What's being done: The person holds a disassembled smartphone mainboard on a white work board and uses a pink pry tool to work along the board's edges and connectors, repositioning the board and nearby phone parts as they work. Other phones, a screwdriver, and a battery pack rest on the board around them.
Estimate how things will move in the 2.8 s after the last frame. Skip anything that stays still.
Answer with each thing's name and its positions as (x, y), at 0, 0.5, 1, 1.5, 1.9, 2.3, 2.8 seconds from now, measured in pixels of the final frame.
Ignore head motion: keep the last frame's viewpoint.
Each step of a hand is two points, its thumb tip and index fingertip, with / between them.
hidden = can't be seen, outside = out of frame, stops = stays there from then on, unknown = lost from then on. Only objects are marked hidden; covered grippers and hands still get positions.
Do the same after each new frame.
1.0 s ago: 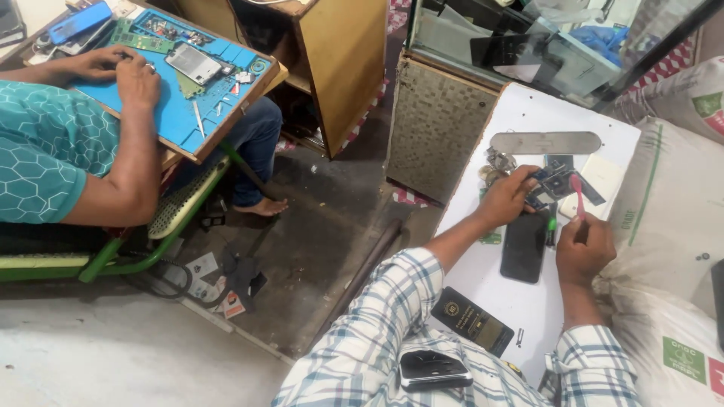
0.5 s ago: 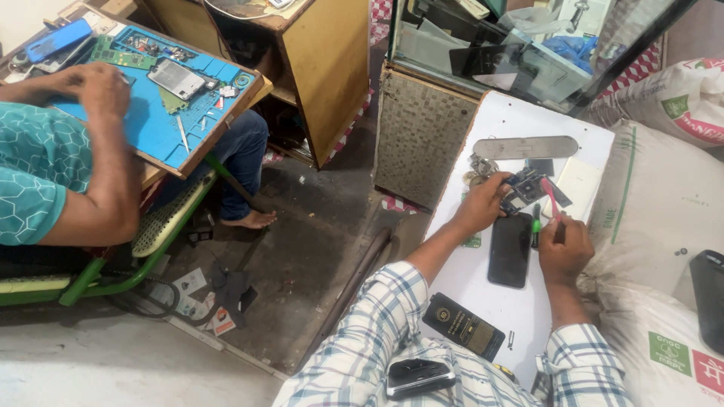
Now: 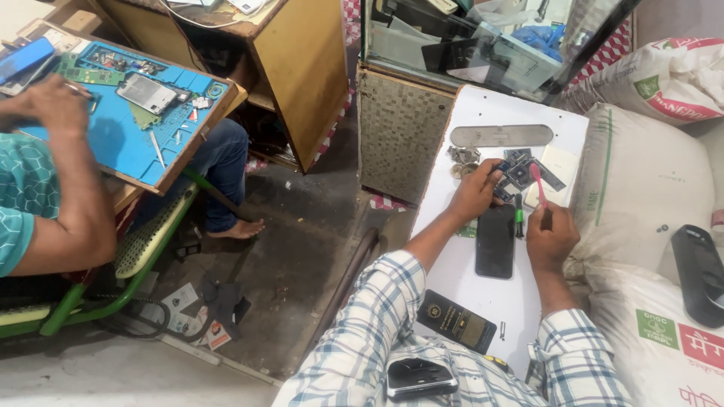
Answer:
smartphone mainboard: (517, 173) (503, 168) stops
pink pry tool: (540, 187) (522, 189) (521, 188) (523, 190) (533, 187) stops
left hand: (505, 167)/(509, 160) (492, 165)/(495, 159) stops

